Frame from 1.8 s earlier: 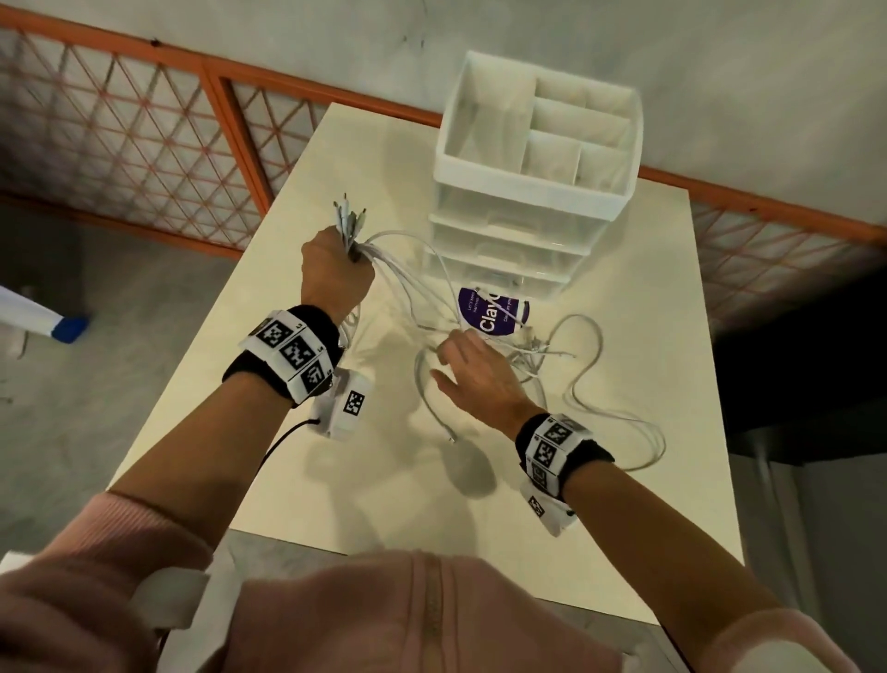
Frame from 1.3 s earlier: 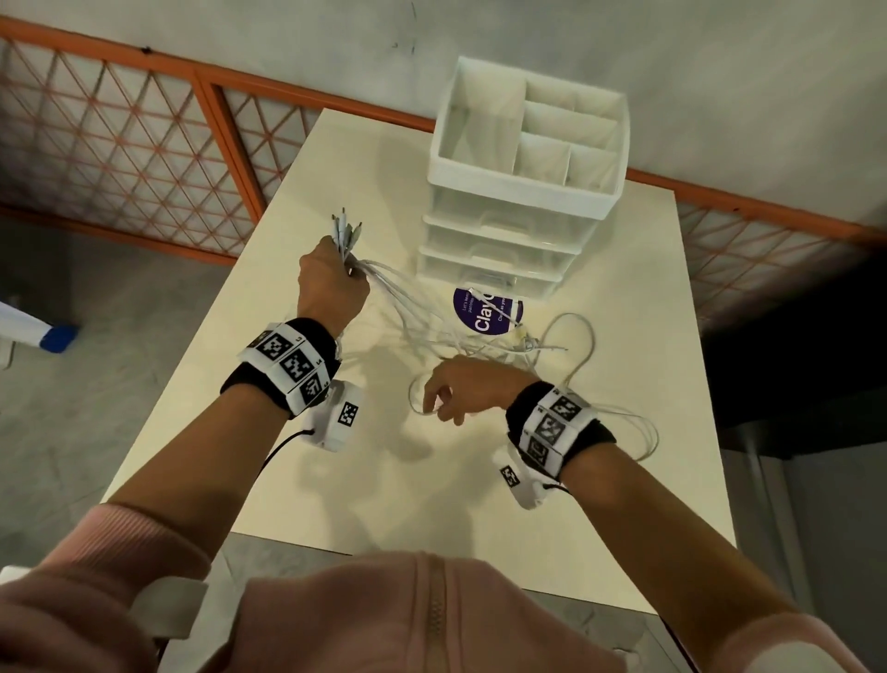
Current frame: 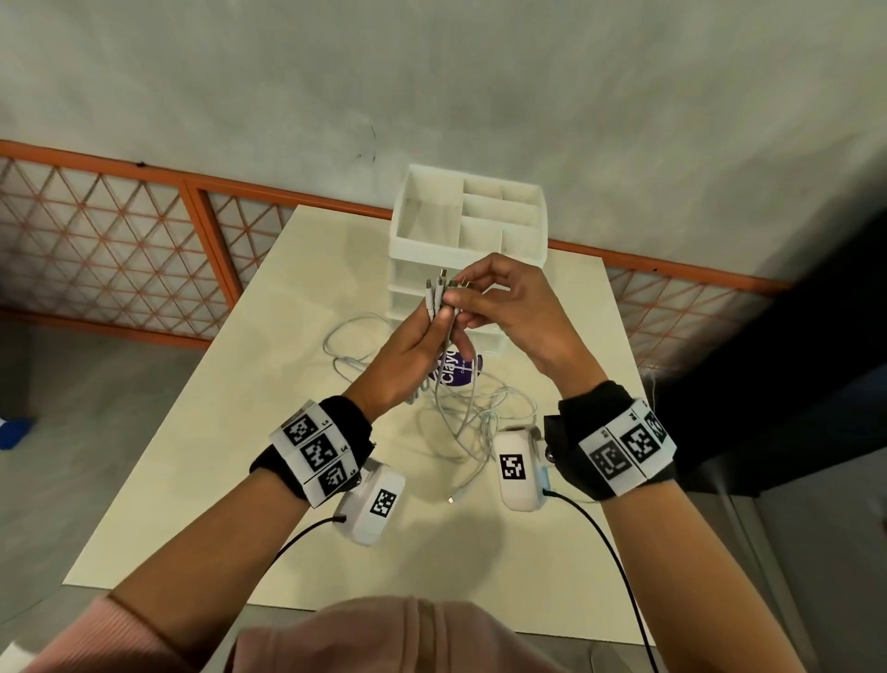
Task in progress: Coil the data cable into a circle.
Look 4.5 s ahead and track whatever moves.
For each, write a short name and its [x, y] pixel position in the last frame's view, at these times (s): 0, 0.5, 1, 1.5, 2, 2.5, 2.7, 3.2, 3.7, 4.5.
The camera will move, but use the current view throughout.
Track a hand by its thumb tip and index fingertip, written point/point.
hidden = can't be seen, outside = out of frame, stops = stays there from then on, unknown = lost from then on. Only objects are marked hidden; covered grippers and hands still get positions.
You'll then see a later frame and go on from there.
white data cable bundle: [446, 375] [452, 372] [447, 378] [452, 376] [451, 354] [429, 347] [439, 365] [437, 340] [453, 362] [451, 307]
left hand: [450, 306]/[473, 303] [457, 309]/[480, 311] [464, 315]/[476, 325] [473, 312]/[481, 287] [449, 264]/[452, 294] [386, 220]/[380, 260] [453, 344]/[424, 321] [419, 309]/[408, 329] [405, 285]/[404, 303] [346, 264]/[352, 289]
right hand: [446, 294]/[454, 283] [463, 290]/[465, 285] [462, 284]/[451, 277] [460, 286]/[453, 254] [423, 378]/[420, 358] [450, 387]/[452, 386] [468, 385]/[462, 381] [502, 334]/[495, 332] [490, 434]/[524, 359] [502, 339]/[515, 356]

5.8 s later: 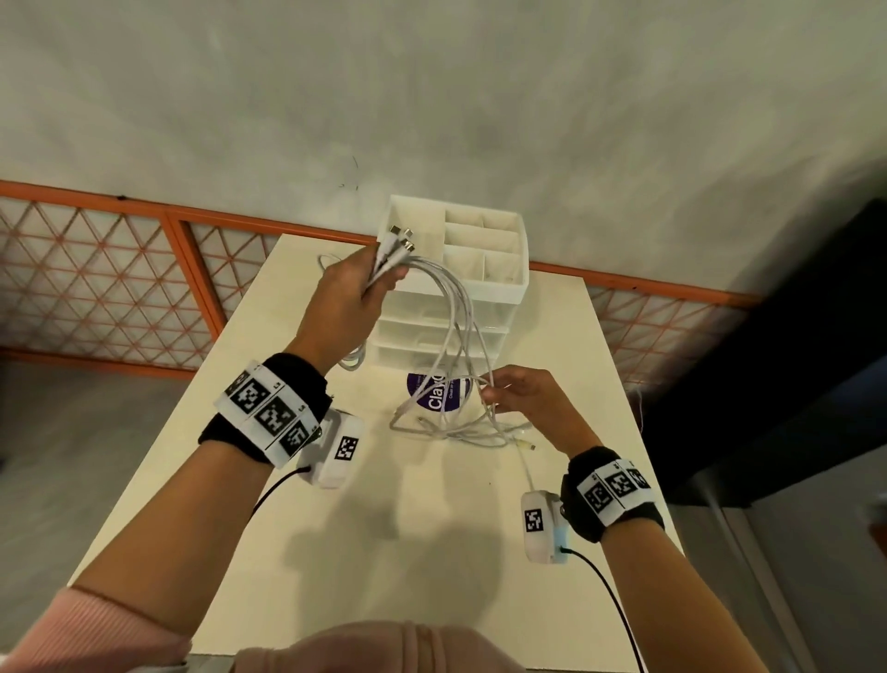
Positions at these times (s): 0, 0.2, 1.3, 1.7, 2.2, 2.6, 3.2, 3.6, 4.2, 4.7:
white data cable bundle: [455, 326] [452, 328] [476, 314] [445, 298] [443, 373] [434, 381] [428, 340] [451, 440] [415, 380] [446, 407]
left hand: [393, 264]/[397, 258] [381, 264]/[382, 257] [420, 256]/[419, 247] [344, 249]/[339, 254] [449, 346]/[455, 323] [443, 357]/[447, 350] [415, 321]/[420, 304] [393, 392]/[415, 360] [371, 240]/[368, 279] [393, 353]/[400, 375]
right hand: [484, 392]/[479, 383] [511, 380]/[509, 387] [451, 335]/[441, 315] [472, 381]/[489, 405] [447, 346]/[454, 384] [459, 347]/[453, 387] [515, 408]/[510, 408] [562, 430]/[531, 417] [391, 370]/[401, 385] [419, 319]/[455, 362]

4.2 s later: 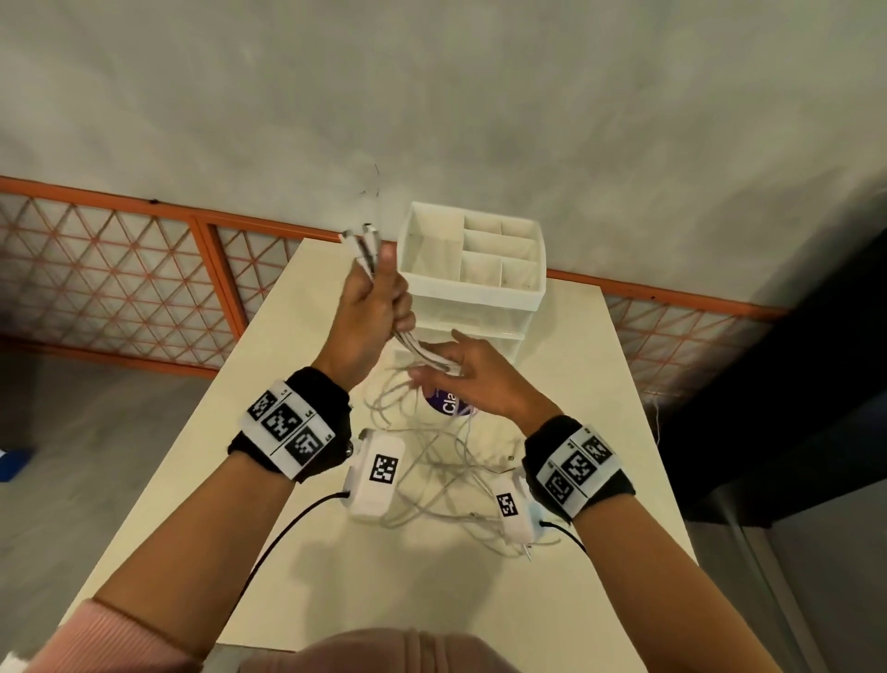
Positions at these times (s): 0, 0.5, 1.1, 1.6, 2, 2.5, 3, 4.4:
white data cable bundle: [432, 382] [462, 409] [481, 391] [455, 368] [452, 363] [442, 379] [449, 373] [465, 405]
left hand: [394, 245]/[390, 282] [411, 356]/[418, 377] [445, 304]/[424, 351] [450, 313]/[453, 339] [448, 305]/[450, 344] [401, 271]/[419, 307] [401, 269]/[413, 300] [489, 339]/[482, 376]
right hand: [410, 372]/[418, 387] [438, 323]/[472, 365] [480, 297]/[483, 348] [468, 325]/[478, 360] [452, 324]/[448, 378] [424, 411]/[437, 411] [448, 398]/[450, 404] [469, 281]/[484, 275]

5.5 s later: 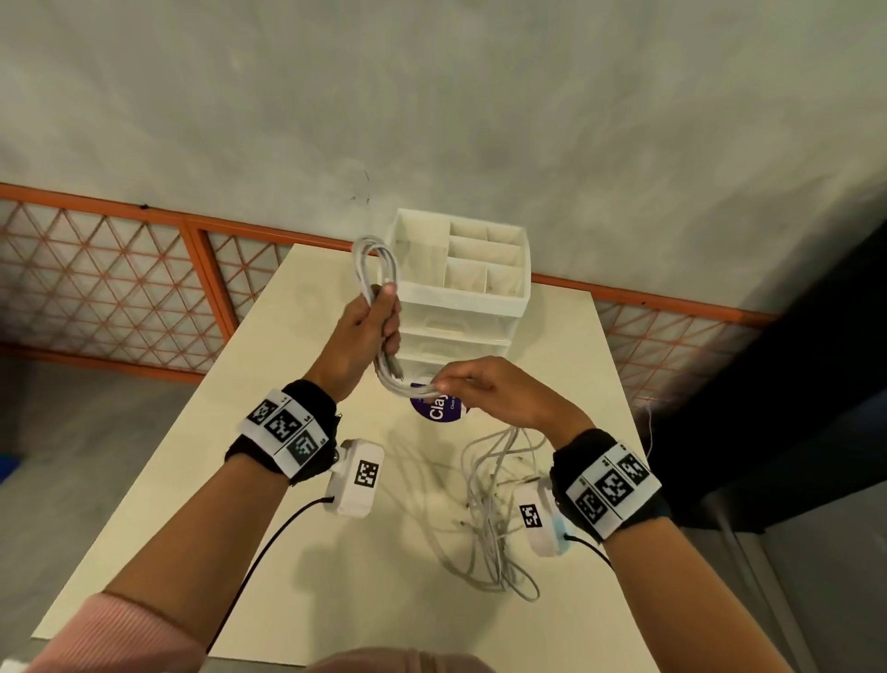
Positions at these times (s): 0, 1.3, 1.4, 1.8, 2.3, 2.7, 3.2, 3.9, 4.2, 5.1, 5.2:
white data cable bundle: [416, 390] [442, 364] [442, 363] [442, 372] [449, 374] [431, 341] [431, 345] [401, 321] [381, 301] [376, 327] [365, 326]
left hand: [390, 282]/[393, 316] [445, 340]/[446, 372] [448, 336]/[446, 381] [448, 336]/[436, 395] [477, 379]/[429, 400] [431, 329]/[420, 363] [454, 333]/[456, 359] [412, 285]/[434, 317] [375, 269]/[390, 293] [348, 274]/[359, 289] [339, 270]/[346, 285]
right hand: [438, 380]/[430, 396] [468, 353]/[481, 376] [465, 327]/[474, 368] [437, 318]/[451, 323] [451, 305]/[468, 317] [487, 297]/[491, 346] [456, 298]/[437, 341] [421, 329]/[424, 356] [413, 343]/[408, 311] [420, 397]/[412, 339] [438, 398]/[425, 357]

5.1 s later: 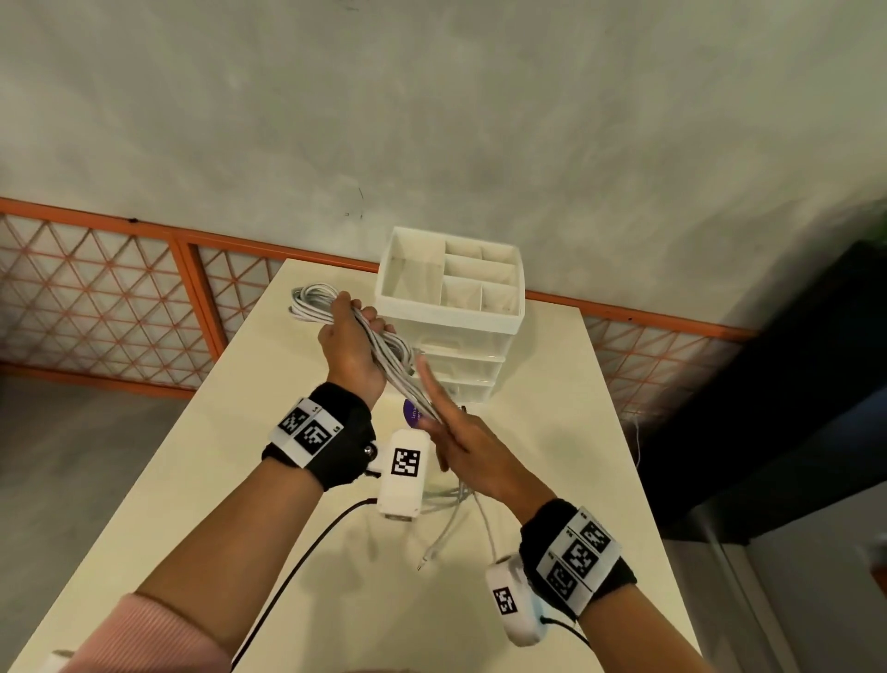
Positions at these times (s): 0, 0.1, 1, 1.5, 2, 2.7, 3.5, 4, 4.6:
white data cable bundle: [377, 347] [366, 346] [447, 363] [436, 383] [459, 400] [436, 387] [432, 395] [422, 397] [434, 381]
left hand: [348, 294]/[360, 309] [340, 289]/[348, 305] [470, 335]/[482, 380] [469, 358]/[457, 395] [451, 333]/[497, 400] [445, 356]/[448, 398] [469, 382]/[471, 385] [447, 381]/[457, 376] [464, 358]/[462, 373]
right hand: [421, 416]/[414, 359] [439, 417]/[425, 376] [452, 380]/[488, 316] [481, 360]/[499, 382] [467, 317]/[476, 295] [492, 311]/[479, 343] [486, 305]/[422, 318] [482, 305]/[417, 325] [403, 404]/[395, 395]

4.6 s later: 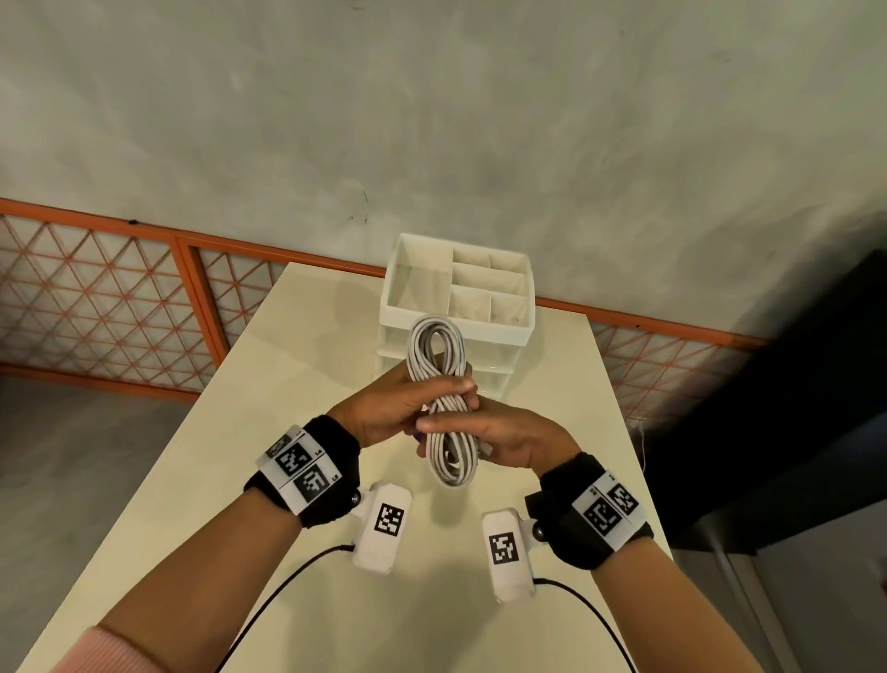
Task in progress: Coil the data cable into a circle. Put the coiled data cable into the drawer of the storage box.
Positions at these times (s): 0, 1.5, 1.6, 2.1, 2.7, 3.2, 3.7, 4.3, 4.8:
white data cable bundle: [443, 401] [452, 418] [452, 423] [460, 448] [496, 438] [497, 421] [448, 379] [447, 390] [456, 388]
clear plastic drawer: [478, 377] [478, 377] [478, 377] [478, 377] [467, 353] [453, 378] [444, 387] [426, 370] [428, 374]
left hand: [477, 379]/[474, 394] [448, 331]/[438, 356] [446, 331]/[433, 360] [460, 370]/[440, 384] [425, 356]/[434, 376] [426, 390]/[438, 408] [430, 410]/[448, 423] [419, 403]/[438, 411] [419, 403]/[433, 416]
right hand: [412, 426]/[402, 414] [439, 447]/[441, 445] [435, 448]/[436, 445] [433, 456]/[447, 456] [479, 451]/[489, 462] [482, 435]/[484, 433] [445, 402]/[442, 391] [443, 412]/[439, 402] [435, 389]/[449, 388]

